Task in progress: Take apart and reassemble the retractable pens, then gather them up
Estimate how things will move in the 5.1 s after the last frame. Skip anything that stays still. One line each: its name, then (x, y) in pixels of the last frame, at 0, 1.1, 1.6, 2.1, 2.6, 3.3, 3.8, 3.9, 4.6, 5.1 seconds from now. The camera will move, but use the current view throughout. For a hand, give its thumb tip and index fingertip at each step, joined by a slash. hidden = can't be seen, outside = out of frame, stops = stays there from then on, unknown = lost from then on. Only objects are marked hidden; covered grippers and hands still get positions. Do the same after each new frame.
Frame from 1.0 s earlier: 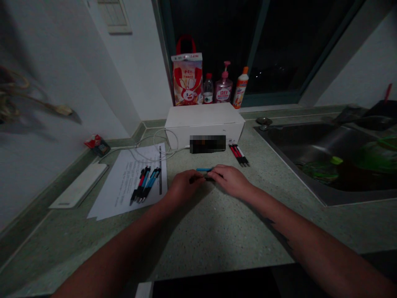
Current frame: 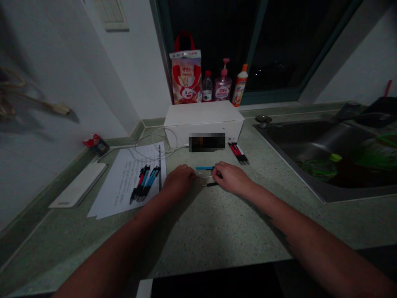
blue retractable pen: (205, 168) (207, 169) (207, 170) (205, 170) (205, 170) (216, 159) (222, 157) (220, 158) (210, 166) (218, 161)
white pen refill: (207, 177) (207, 177) (207, 177) (207, 177) (207, 177) (207, 177) (203, 159) (203, 160) (202, 167) (210, 157)
left hand: (192, 176)/(193, 180) (196, 173)/(199, 176) (191, 171)/(193, 175) (192, 170)/(195, 173) (196, 168)/(197, 168) (197, 176)/(200, 179) (189, 163)/(194, 163) (189, 164)/(194, 164) (192, 168)/(198, 168) (204, 174)/(206, 168)
right hand: (216, 175)/(215, 178) (211, 170)/(210, 168) (214, 170)/(212, 170) (212, 171)/(211, 170) (211, 172)/(206, 170) (217, 163)/(215, 161) (225, 160)/(220, 157) (224, 161)/(219, 158) (216, 168)/(210, 167) (216, 163)/(215, 162)

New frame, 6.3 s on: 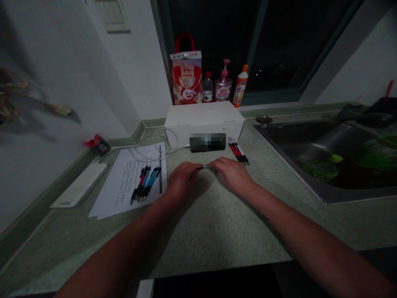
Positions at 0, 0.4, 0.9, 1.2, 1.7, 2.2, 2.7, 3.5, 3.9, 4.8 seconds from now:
blue retractable pen: (211, 166) (212, 171) (209, 172) (210, 173) (209, 173) (205, 171) (206, 172) (205, 171) (205, 172) (213, 171)
black pen grip section: (198, 169) (199, 172) (198, 173) (198, 173) (198, 174) (195, 171) (196, 172) (195, 172) (196, 174) (205, 184)
left hand: (197, 171)/(203, 169) (199, 173)/(204, 171) (199, 174)/(204, 173) (200, 174)/(204, 174) (200, 173)/(203, 177) (198, 171)/(199, 171) (198, 172)/(200, 172) (197, 172)/(200, 172) (199, 173)/(202, 174) (208, 188)/(207, 187)
right hand: (217, 168)/(208, 168) (210, 173)/(209, 172) (207, 173)/(206, 174) (208, 178)/(206, 173) (208, 177)/(206, 173) (208, 172)/(206, 173) (208, 173)/(206, 174) (209, 173)/(205, 175) (208, 173)/(207, 180) (217, 156)/(222, 154)

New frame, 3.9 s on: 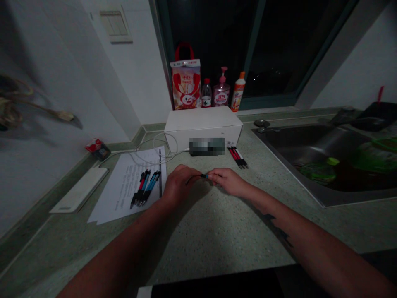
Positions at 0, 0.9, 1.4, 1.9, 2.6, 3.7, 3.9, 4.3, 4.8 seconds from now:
blue retractable pen: (205, 175) (212, 175) (212, 175) (212, 175) (231, 153) (240, 153) (240, 153) (239, 153) (244, 156)
black pen grip section: (196, 177) (205, 187) (205, 188) (205, 188) hidden hidden hidden hidden hidden
blue retractable pen: (147, 185) (147, 185) (147, 185) (147, 185) (147, 185) (147, 185) (158, 183) (179, 181) (202, 179)
left hand: (199, 176)/(202, 177) (208, 192)/(207, 190) (207, 191)/(207, 190) (208, 192)/(208, 190) (203, 186)/(207, 179) (193, 177)/(196, 173) (172, 170)/(170, 169) (158, 172)/(159, 174) (198, 183)/(201, 179)
right hand: (208, 176)/(207, 183) (216, 159)/(221, 158) (216, 160)/(221, 157) (216, 160)/(220, 157) (228, 155)/(225, 153) (245, 156)/(243, 154) (244, 156)/(243, 154) (243, 155)/(243, 153) (204, 182)/(200, 178)

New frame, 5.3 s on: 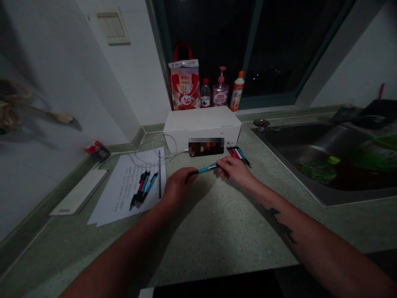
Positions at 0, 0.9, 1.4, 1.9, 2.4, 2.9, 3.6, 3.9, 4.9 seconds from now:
blue retractable pen: (203, 170) (204, 170) (205, 174) (206, 173) (205, 174) (205, 175) (208, 174) (206, 175) (221, 159)
right hand: (214, 161)/(218, 167) (210, 168)/(211, 167) (210, 170)/(211, 176) (210, 175)/(209, 172) (209, 173)/(210, 178) (209, 173)/(210, 179) (209, 177)/(206, 176) (208, 175)/(205, 177) (219, 160)/(215, 160)

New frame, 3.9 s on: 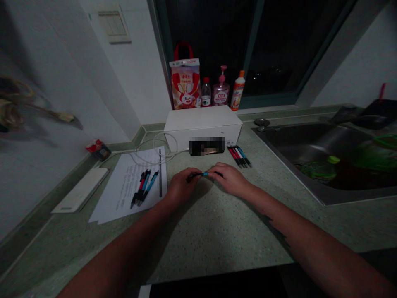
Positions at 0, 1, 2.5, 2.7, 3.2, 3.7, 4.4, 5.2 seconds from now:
blue retractable pen: (207, 174) (221, 158) (215, 160) (211, 168) (207, 172) stops
black pen grip section: (194, 175) (187, 171) (201, 183) (202, 182) (201, 183) (203, 182) (203, 182) (196, 182)
white pen refill: hidden (202, 165) (214, 182) (214, 182) (211, 181) (211, 181) (209, 180) (207, 179)
left hand: (198, 177)/(201, 174) (192, 171)/(194, 170) (198, 177)/(201, 177) (198, 178)/(201, 178) (195, 178)/(198, 177) (200, 181)/(200, 181) (201, 185)/(207, 182) (199, 181)/(200, 182)
right hand: (209, 174)/(206, 176) (220, 160)/(215, 159) (213, 161)/(212, 160) (209, 168)/(208, 168) (208, 172)/(206, 171) (208, 173)/(206, 171) (210, 182)/(210, 183) (214, 179)/(213, 181)

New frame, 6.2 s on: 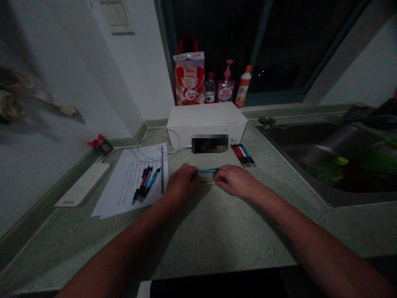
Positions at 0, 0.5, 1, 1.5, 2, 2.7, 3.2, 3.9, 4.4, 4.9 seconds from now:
black pen grip section: (194, 175) (194, 175) (199, 178) (219, 169) (216, 173) (215, 171) (213, 185) (211, 190) (214, 183) (214, 175)
left hand: (196, 176)/(198, 174) (198, 176)/(198, 171) (207, 179)/(204, 179) (200, 175)/(203, 176) (200, 174)/(202, 178) (202, 174)/(202, 178) (189, 177)/(193, 180) (193, 178)/(198, 176) (196, 176)/(199, 176) (204, 178)/(206, 176)
right hand: (218, 182)/(216, 183) (216, 179)/(216, 182) (210, 180)/(207, 179) (214, 169)/(215, 176) (212, 170)/(212, 177) (212, 175)/(210, 173) (211, 188)/(208, 186) (214, 186)/(213, 185) (214, 186)/(213, 185) (212, 179)/(212, 177)

